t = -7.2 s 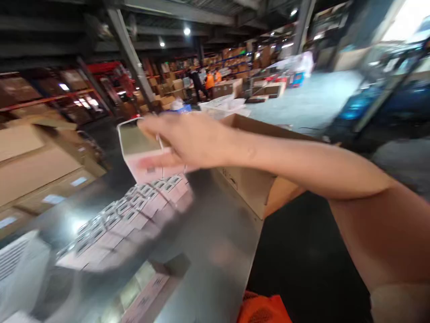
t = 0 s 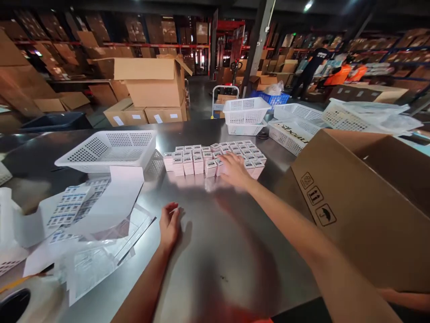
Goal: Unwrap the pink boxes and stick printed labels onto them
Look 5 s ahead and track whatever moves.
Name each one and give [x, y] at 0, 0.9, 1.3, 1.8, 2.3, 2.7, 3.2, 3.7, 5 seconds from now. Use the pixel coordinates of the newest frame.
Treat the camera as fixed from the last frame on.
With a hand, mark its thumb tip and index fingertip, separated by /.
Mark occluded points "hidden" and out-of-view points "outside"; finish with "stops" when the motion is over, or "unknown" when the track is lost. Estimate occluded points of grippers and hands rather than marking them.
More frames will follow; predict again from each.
small pink box: [221, 166] [184, 227] [176, 232] [175, 232] [178, 232] [174, 228] [184, 245] [183, 231] [178, 236]
left hand: [176, 208]/[174, 205] [178, 240]/[177, 220] [175, 243]/[157, 218] [173, 241]/[162, 219] [173, 242]/[162, 223] [168, 237]/[155, 222] [174, 232]/[179, 226] [172, 234]/[174, 223] [172, 230]/[168, 218]
right hand: [223, 171]/[219, 156] [193, 228]/[193, 204] [193, 234]/[192, 234] [191, 235]/[192, 233] [197, 231]/[196, 234] [203, 225]/[199, 213] [204, 228]/[201, 235] [199, 231]/[200, 232] [192, 252]/[189, 251]

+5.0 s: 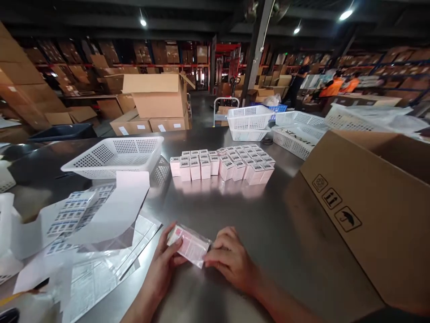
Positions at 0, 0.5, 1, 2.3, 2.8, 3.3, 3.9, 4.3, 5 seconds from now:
small pink box: [189, 245] [184, 238] [187, 244] [184, 241] [175, 236] [186, 238] [192, 249] stops
small pink box: hidden hidden hidden hidden hidden hidden [215, 184] [205, 186] [164, 250]
clear plastic wrapping: hidden hidden hidden hidden hidden [169, 242] [152, 240] [156, 264] [150, 269]
left hand: [183, 238]/[177, 225] [171, 232]/[172, 232] [159, 230]/[162, 243] [178, 236]/[177, 244] unknown
right hand: [208, 262]/[204, 262] [213, 254]/[227, 256] [200, 258]/[207, 222] [200, 237]/[198, 226] [199, 234]/[194, 239] [192, 230]/[201, 208] [210, 191]/[208, 182] [215, 193]/[213, 194] [189, 247]/[183, 245]

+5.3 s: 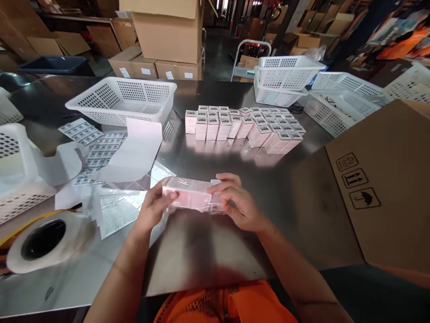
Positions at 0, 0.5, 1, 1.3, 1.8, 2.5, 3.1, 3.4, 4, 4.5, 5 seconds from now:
small pink box: [188, 195] [185, 190] [194, 196] [250, 191] [211, 189] stops
small pink box: hidden hidden hidden hidden [256, 145] [215, 183] [196, 205] [208, 206] [200, 194] [232, 183] [236, 194]
clear plastic wrapping: [172, 212] [168, 215] [165, 198] [173, 188] [179, 212] [191, 257] [172, 219] [177, 221] [179, 224] [185, 198] [187, 231]
left hand: [179, 194]/[182, 185] [173, 177]/[176, 183] [143, 183]/[153, 194] [154, 183]/[137, 192] [204, 209]/[202, 186] [216, 223]/[218, 201] [192, 211]/[184, 185] [191, 198]/[185, 184] [185, 187]/[179, 177] [158, 182]/[151, 192] [182, 221]/[198, 207]
right hand: [220, 206]/[222, 211] [212, 199]/[217, 198] [216, 185]/[218, 181] [251, 167]/[248, 170] [246, 148]/[250, 142] [220, 191]/[228, 197] [218, 208]/[214, 199] [220, 219]/[223, 220] [223, 205]/[228, 202] [249, 185]/[244, 175] [233, 210]/[234, 176]

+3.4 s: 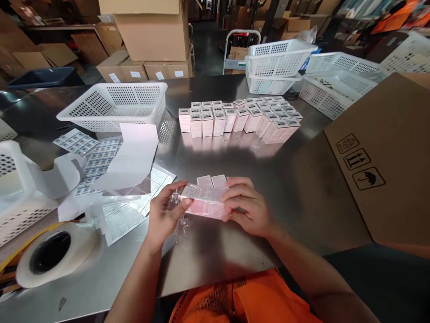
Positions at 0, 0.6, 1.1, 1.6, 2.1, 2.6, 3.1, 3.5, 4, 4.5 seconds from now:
small pink box: [205, 203] [197, 192] [229, 178] [236, 188] [224, 182] [223, 190] stops
small pink box: hidden hidden hidden hidden hidden [287, 132] [221, 163] [205, 198] [202, 201] [187, 200]
clear plastic wrapping: [179, 222] [181, 224] [185, 198] [191, 230] [161, 234] [171, 244] [194, 257] [187, 247] [179, 236] [169, 237]
left hand: [191, 197]/[184, 184] [184, 186]/[178, 177] [156, 184]/[150, 195] [185, 221]/[199, 205] [203, 208]/[203, 194] [194, 218]/[192, 206] [212, 214]/[210, 196] [179, 199]/[180, 189] [190, 202]/[192, 195] [173, 187]/[175, 194]
right hand: [221, 215]/[225, 215] [224, 200]/[229, 197] [249, 177]/[242, 168] [236, 204]/[233, 171] [213, 211]/[211, 188] [277, 136]/[272, 125] [239, 174]/[228, 168] [223, 201]/[216, 180] [217, 197]/[211, 197] [228, 194]/[238, 203]

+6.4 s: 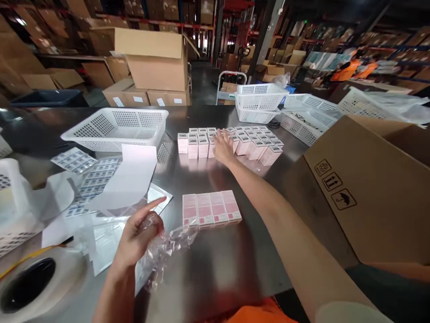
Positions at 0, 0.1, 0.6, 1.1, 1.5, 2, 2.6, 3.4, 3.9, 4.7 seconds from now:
small pink box: [221, 147] [219, 145] [180, 197] [189, 214] [186, 238] [191, 211] [242, 200] [235, 198] stops
small pink box: hidden hidden hidden hidden hidden hidden hidden [247, 158] [198, 210] [195, 226]
clear plastic wrapping: [165, 251] [155, 254] [171, 266] [178, 251] [165, 273] [172, 245] [157, 222] [179, 278] [160, 215] [172, 266]
left hand: [158, 222]/[160, 196] [152, 224]/[160, 203] [189, 230]/[181, 198] [178, 230]/[170, 208] [167, 220]/[173, 205] [165, 207]/[164, 212] [149, 216]/[143, 222] [187, 238]/[194, 221] [184, 230]/[188, 210] [181, 221]/[182, 216]
right hand: [215, 148]/[213, 136] [212, 145]/[209, 137] [187, 234]/[172, 241] [210, 214]/[207, 217] [249, 253]/[245, 248] [198, 221]/[204, 212] [240, 187]/[238, 187] [251, 158]/[253, 156] [226, 204]/[213, 192] [211, 224]/[213, 226]

